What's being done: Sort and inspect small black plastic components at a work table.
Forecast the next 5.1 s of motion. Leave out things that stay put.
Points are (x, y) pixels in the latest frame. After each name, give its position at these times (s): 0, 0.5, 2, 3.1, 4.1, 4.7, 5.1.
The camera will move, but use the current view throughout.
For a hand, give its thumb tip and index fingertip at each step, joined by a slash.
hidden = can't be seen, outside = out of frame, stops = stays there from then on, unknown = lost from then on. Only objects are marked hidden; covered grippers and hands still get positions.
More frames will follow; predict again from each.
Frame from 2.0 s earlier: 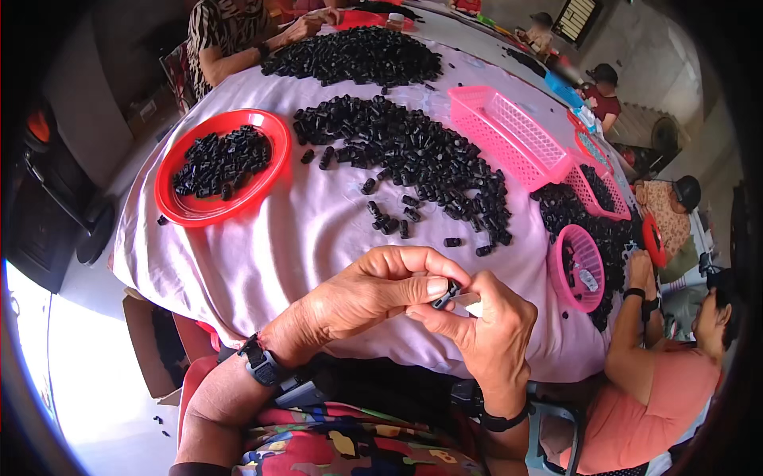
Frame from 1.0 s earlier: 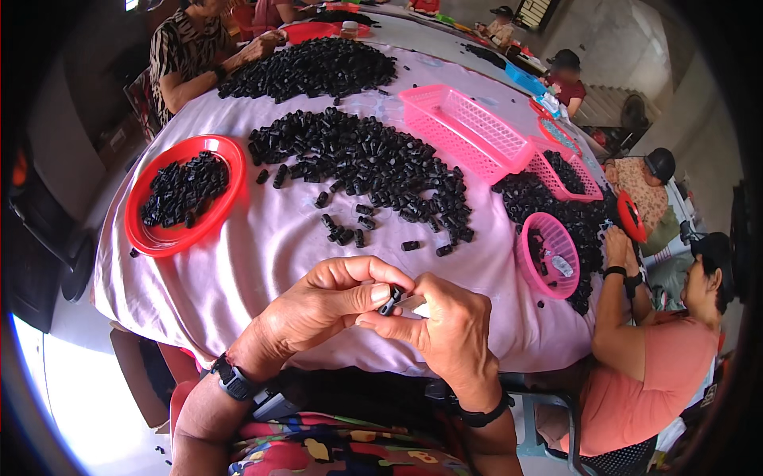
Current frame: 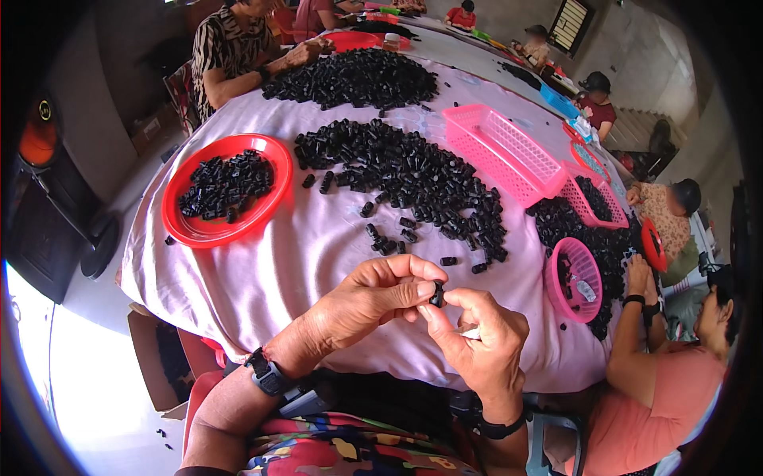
right hand: (429, 309)/(452, 297) (435, 313)/(446, 295) (447, 308)/(445, 289) (441, 309)/(445, 290) (432, 306)/(448, 276) (438, 302)/(446, 282) (433, 302)/(445, 284)

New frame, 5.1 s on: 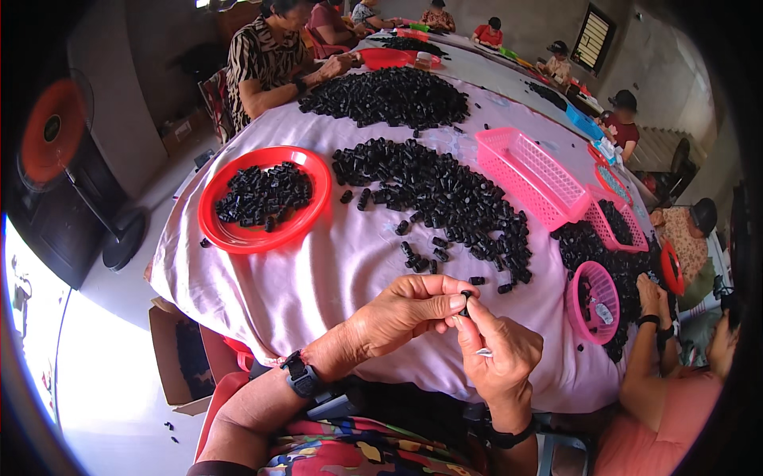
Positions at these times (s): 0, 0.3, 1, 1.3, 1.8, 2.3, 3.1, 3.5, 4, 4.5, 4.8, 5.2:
small white-handled trimming knife: (485, 352) (491, 348) (522, 283) (479, 240) (452, 235) (448, 244) (445, 235) (444, 238) stops
small black plastic component: (465, 303) (466, 301) (446, 240) (431, 232) (430, 235) (431, 243) stops
left hand: (458, 299)/(474, 293) (459, 296)/(473, 293) (442, 232)/(456, 231) (422, 224)/(439, 223) (423, 228)/(440, 226) (423, 232)/(441, 234) (417, 226)/(433, 227) (418, 230)/(434, 229) stops
right hand: (462, 318)/(474, 301) (463, 317)/(475, 306) (478, 267)/(483, 260) (437, 245)/(455, 239) (419, 251)/(444, 242) (417, 256)/(447, 249) (414, 252)/(443, 243) (413, 254)/(445, 242) (414, 257)/(446, 243) stops

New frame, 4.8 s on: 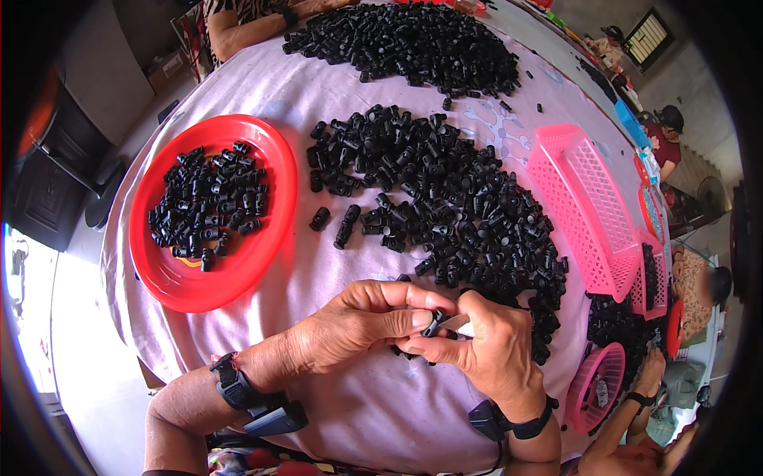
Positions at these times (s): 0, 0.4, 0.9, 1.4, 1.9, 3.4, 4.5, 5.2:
small white-handled trimming knife: (460, 325) (460, 324) (475, 352) (455, 380) (483, 359) (460, 378) (465, 331) (460, 331)
right hand: (410, 345)/(463, 330) (410, 345)/(463, 330) (418, 337)/(447, 302) (430, 334)/(439, 312) (431, 335)/(452, 298) (430, 337)/(441, 314) (408, 350)/(453, 321) (405, 349)/(460, 336)

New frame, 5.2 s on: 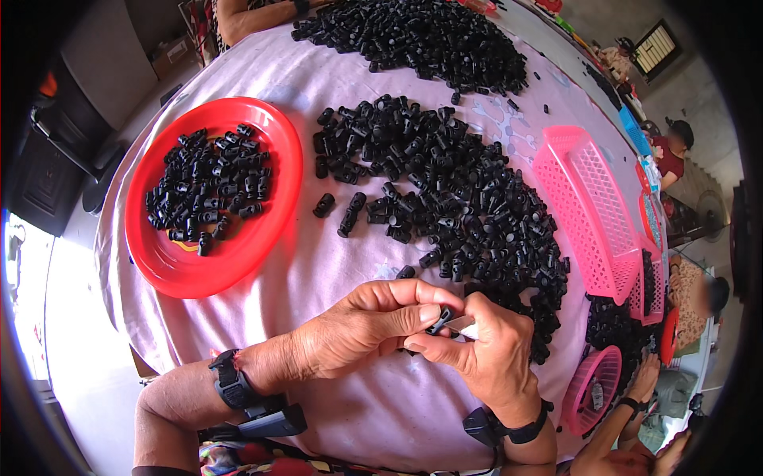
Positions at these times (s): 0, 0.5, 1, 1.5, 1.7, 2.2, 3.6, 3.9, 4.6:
small white-handled trimming knife: (465, 326) (466, 326) (487, 344) (499, 342) (491, 342) (482, 357) (471, 382) (473, 373) (474, 374)
left hand: (436, 309)/(458, 306) (437, 309)/(459, 308) (429, 305)/(447, 300) (431, 304)/(447, 305) (419, 292)/(440, 298) (428, 302)/(444, 302) (435, 306)/(458, 306) (433, 305)/(456, 304) (435, 302)/(460, 299)
right hand: (408, 342)/(464, 331) (408, 342)/(460, 331) (437, 325)/(456, 301) (452, 322)/(453, 297) (451, 325)/(452, 301) (446, 323)/(451, 299) (438, 337)/(454, 336) (435, 331)/(454, 317) (431, 336)/(451, 313)

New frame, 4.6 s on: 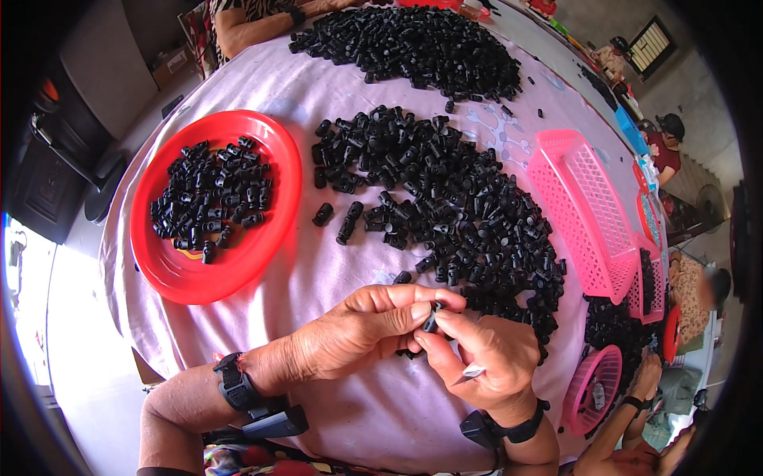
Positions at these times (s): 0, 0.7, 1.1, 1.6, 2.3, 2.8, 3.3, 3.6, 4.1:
small white-handled trimming knife: (470, 374) (458, 338) (485, 305) (457, 308) (474, 304) (493, 312) (499, 328) (499, 331) (503, 340)
small black plastic component: (432, 318) (270, 203) hidden hidden hidden hidden hidden hidden hidden
small black plastic component: hidden (416, 346) (416, 346) (416, 346) (420, 344) (449, 314) stops
left hand: (430, 305)/(455, 302) (249, 194)/(283, 185) (186, 199)/(198, 178) (340, 321)/(348, 303) (401, 342)/(411, 323) (427, 318)/(435, 299) (429, 318)/(442, 309) (431, 313)/(445, 309) (433, 319)/(448, 299)
right hand: (428, 338)/(446, 314) (424, 346)/(439, 329) (464, 312)/(479, 301) (441, 315)/(464, 312) (460, 309)/(481, 305) (464, 312)/(469, 308) (464, 327)/(459, 304) (461, 331)/(458, 303) (454, 338)/(462, 315)

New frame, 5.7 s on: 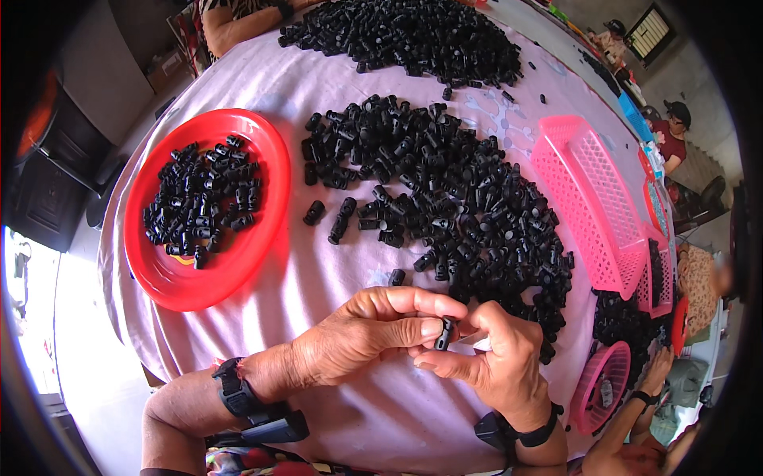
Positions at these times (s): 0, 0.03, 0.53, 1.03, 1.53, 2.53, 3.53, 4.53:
small white-handled trimming knife: (476, 340) (476, 341) (470, 339) (469, 339) (467, 342) (480, 356) (506, 347) (494, 361)
right hand: (418, 360)/(470, 333) (418, 360)/(470, 333) (417, 359)/(471, 334) (417, 358)/(469, 336) (416, 360)/(456, 329) (437, 341)/(461, 331) (458, 335)/(465, 314) (437, 354)/(451, 311)

